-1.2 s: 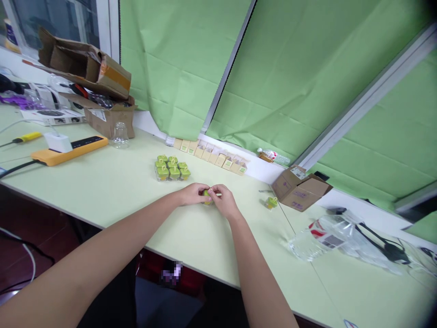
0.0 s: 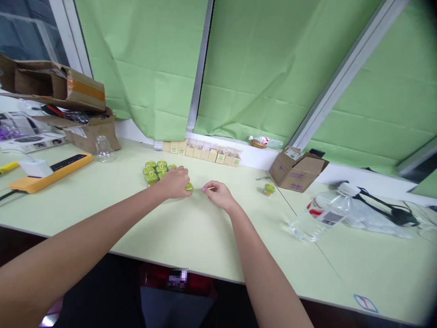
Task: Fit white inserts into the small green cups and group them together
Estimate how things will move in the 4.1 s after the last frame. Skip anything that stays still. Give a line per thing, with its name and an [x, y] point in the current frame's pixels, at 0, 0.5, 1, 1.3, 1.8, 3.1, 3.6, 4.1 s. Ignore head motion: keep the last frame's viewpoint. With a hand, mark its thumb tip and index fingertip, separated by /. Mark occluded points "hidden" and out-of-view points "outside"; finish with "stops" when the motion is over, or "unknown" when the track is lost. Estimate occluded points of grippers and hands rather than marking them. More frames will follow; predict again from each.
small green cup: [188, 187] [173, 163] stops
small green cup: [270, 188] [270, 188] [270, 188] [270, 188] [265, 187] [199, 190] stops
small clear plastic cup: [268, 193] [268, 193] [268, 193] [268, 193] hidden [203, 197] stops
left hand: [191, 192]/[184, 189] [181, 179]/[177, 174] [190, 187]/[192, 184] [200, 191]/[200, 190] [201, 194]/[203, 193] [204, 197]/[205, 190] stops
right hand: [202, 189]/[204, 190] [203, 189]/[204, 190] [205, 189]/[206, 192] [233, 178]/[236, 174] [261, 187]/[263, 183] [144, 261]/[142, 257] [151, 261]/[152, 250] [134, 288]/[137, 288]

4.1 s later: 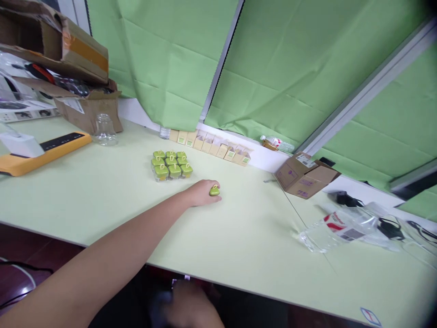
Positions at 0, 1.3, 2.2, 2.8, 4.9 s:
small green cup: [214, 190] [232, 189] [223, 188] [221, 191] [218, 187]
small clear plastic cup: [214, 197] [208, 183] [201, 180] [201, 180] hidden
left hand: [220, 198]/[220, 190] [212, 188]/[215, 176] [219, 193]/[230, 184] [219, 195]/[234, 192] [221, 195]/[223, 184]
right hand: [147, 299]/[149, 298] [235, 181]/[234, 183] [224, 188]/[222, 193] [221, 188]/[220, 191] unknown

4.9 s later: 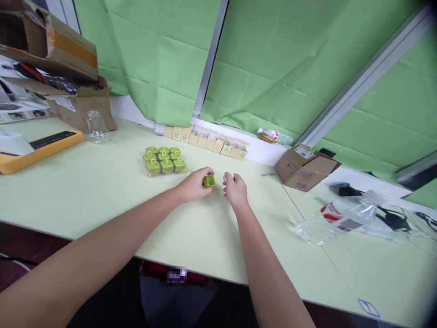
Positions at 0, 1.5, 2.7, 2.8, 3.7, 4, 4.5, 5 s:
small green cup: [209, 180] [215, 166] [215, 170] [216, 171] [212, 176] [215, 179] [224, 176] [221, 184]
left hand: [213, 188]/[215, 177] [218, 170]/[217, 170] [217, 175]/[218, 171] [215, 174]/[219, 172] [214, 174]/[213, 176] [213, 176]/[214, 178] [213, 168]/[211, 170] [212, 170]/[209, 170]

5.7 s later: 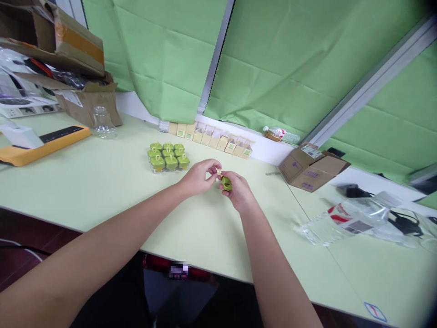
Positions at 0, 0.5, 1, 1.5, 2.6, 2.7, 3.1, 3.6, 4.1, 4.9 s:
small green cup: [227, 183] [226, 184] [226, 184] [226, 183] [230, 179] [231, 179] [227, 180] [229, 183] [228, 178] [217, 169]
left hand: [216, 175]/[222, 170] [217, 172]/[223, 171] [217, 172]/[223, 172] [217, 172]/[223, 172] [218, 176]/[218, 170] [221, 178]/[219, 176] [225, 177]/[229, 175] [232, 179]/[233, 177] [231, 186]/[233, 176] [217, 169]/[220, 165]
right hand: [221, 173]/[221, 175] [221, 171]/[221, 173] [219, 173]/[220, 172] [219, 172]/[221, 173] [224, 171]/[225, 171] [224, 171]/[225, 170] [223, 170]/[223, 170] [229, 168]/[230, 168] [234, 167]/[234, 166] [231, 166]/[231, 164]

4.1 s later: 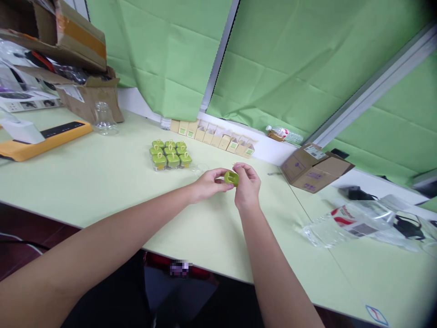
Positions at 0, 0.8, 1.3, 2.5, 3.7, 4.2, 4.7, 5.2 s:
small green cup: [231, 178] [220, 168] [219, 169] [225, 169] stops
left hand: [235, 186]/[236, 176] [220, 168]/[223, 164] [219, 169]/[224, 164] [228, 173]/[232, 172] [229, 170]/[223, 171] stops
right hand: [238, 166]/[237, 166] [235, 165]/[235, 163] [229, 167]/[229, 166] [225, 173]/[222, 170] stops

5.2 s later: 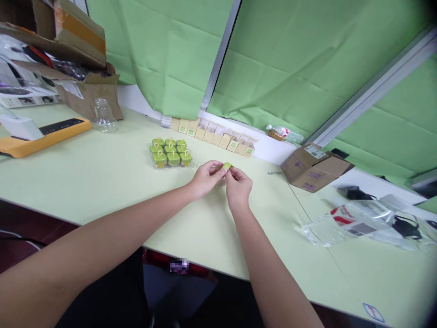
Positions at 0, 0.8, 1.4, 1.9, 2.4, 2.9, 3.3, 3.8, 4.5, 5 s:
left hand: [229, 170]/[225, 167] [218, 170]/[220, 169] [222, 166]/[222, 166] [220, 165]/[221, 166] [221, 166]/[222, 168] [225, 165]/[226, 168] [225, 164]/[225, 167] [224, 162]/[224, 167] stops

